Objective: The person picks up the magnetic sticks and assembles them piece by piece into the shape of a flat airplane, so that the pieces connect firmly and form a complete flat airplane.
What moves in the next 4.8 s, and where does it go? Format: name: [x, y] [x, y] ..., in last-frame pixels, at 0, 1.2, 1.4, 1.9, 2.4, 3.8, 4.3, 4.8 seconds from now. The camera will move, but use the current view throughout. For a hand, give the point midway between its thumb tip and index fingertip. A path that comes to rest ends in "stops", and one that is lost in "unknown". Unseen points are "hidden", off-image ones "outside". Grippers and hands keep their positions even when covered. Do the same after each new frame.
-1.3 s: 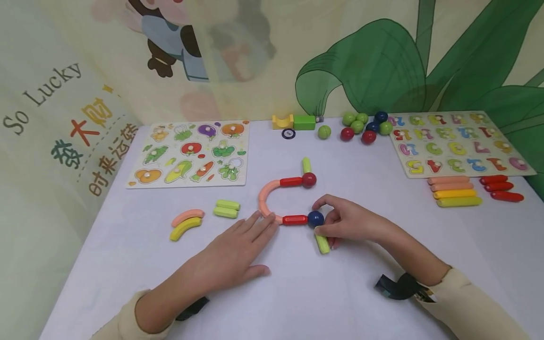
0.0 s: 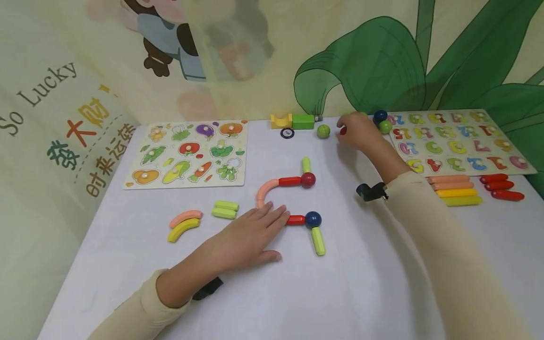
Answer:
red magnetic ball: [343, 131] [305, 148] [302, 151] stops
blue magnetic ball: [371, 127] [371, 127] [371, 127] [371, 125] [372, 125] [350, 155] [328, 272] [329, 257]
red magnetic ball: [367, 136] [367, 136] [367, 136] [367, 136] [367, 136] [342, 149] [316, 170] [316, 170]
right hand: [338, 132] [296, 155] [296, 154] [343, 123] [368, 121] [348, 153] [322, 279] [319, 263]

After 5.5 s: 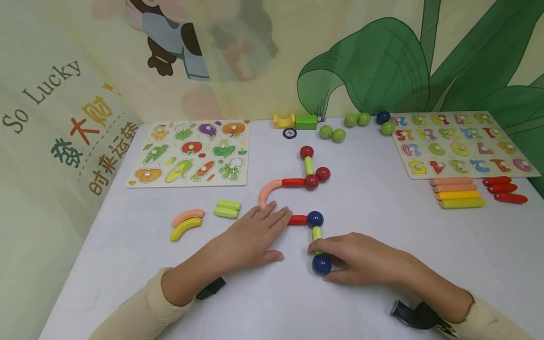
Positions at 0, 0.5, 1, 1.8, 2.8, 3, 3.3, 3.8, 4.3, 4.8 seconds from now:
curved yellow stick: [185, 226] [185, 226] [185, 226] [182, 228] [302, 228] [340, 242] [344, 253] [348, 265] stops
right hand: [314, 269] [317, 267] [305, 211] [185, 229] [296, 238] [336, 249] [336, 261] [344, 276] [341, 274] [345, 234]

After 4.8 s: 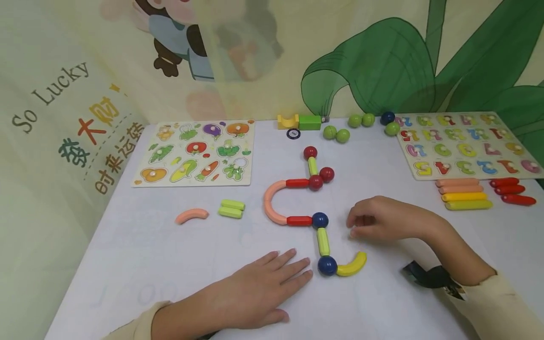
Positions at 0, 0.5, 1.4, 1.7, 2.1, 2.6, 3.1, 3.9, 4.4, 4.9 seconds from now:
red magnetic ball: [327, 175] [327, 175] [327, 175] [327, 175] [327, 175] [327, 175] [327, 175] [334, 165] [343, 145] [345, 151]
curved pink stick: [192, 214] [192, 214] [191, 221] [196, 219] [248, 149] [339, 139] [329, 144] stops
right hand: [349, 235] [298, 200] [189, 221] [197, 224] [249, 157] [336, 142] [325, 147] [329, 172] [335, 150] [375, 115]

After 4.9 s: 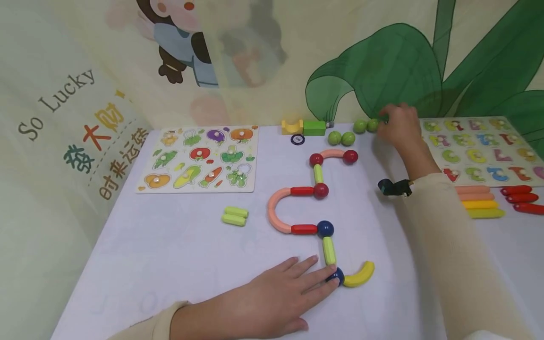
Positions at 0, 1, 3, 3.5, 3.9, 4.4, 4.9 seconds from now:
blue magnetic ball: [397, 119] [406, 109] [394, 276] stops
long yellow stick: [484, 213] [484, 213] hidden hidden hidden [369, 228] [376, 239]
right hand: [381, 120] [394, 109] unknown

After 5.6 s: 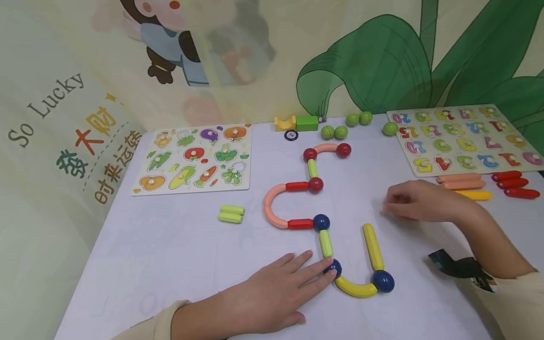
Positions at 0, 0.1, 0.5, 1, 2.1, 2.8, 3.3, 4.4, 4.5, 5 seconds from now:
long orange stick: [473, 195] [470, 195] [464, 195] hidden [346, 167] [343, 161] stops
short light green stick: [232, 210] [232, 210] [232, 210] [232, 210] [232, 210] [232, 210] [232, 210] [263, 196] [293, 181] [332, 180]
right hand: [387, 215] [410, 207] [468, 199] unknown

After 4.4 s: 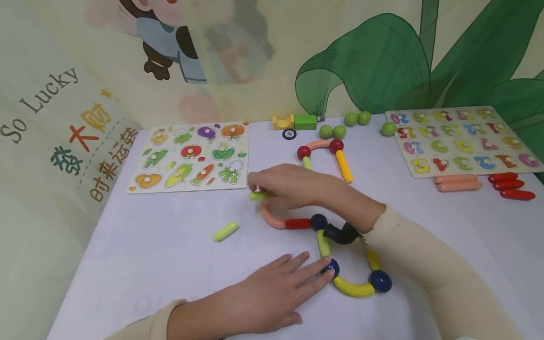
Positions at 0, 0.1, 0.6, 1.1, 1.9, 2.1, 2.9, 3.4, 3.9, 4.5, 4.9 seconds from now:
short light green stick: [260, 195] [291, 181] [330, 180] hidden hidden hidden [331, 181] stops
short light green stick: [225, 231] [225, 231] [225, 231] [225, 231] [262, 201] [318, 202] [340, 220] stops
green magnetic ball: [339, 132] [339, 132] [339, 132] [339, 132] [339, 132] [339, 132] [339, 132] [340, 132] [362, 157] [362, 186] [355, 184]
left hand: [317, 305] [317, 305] [317, 306] [317, 306] [317, 304] [317, 305] [319, 300] [326, 192] [342, 167] [350, 173] [337, 173]
right hand: [261, 201] [287, 190] [326, 183] [271, 194] [264, 208] [314, 209] [336, 189] [337, 134] [358, 155] [359, 185] [354, 184]

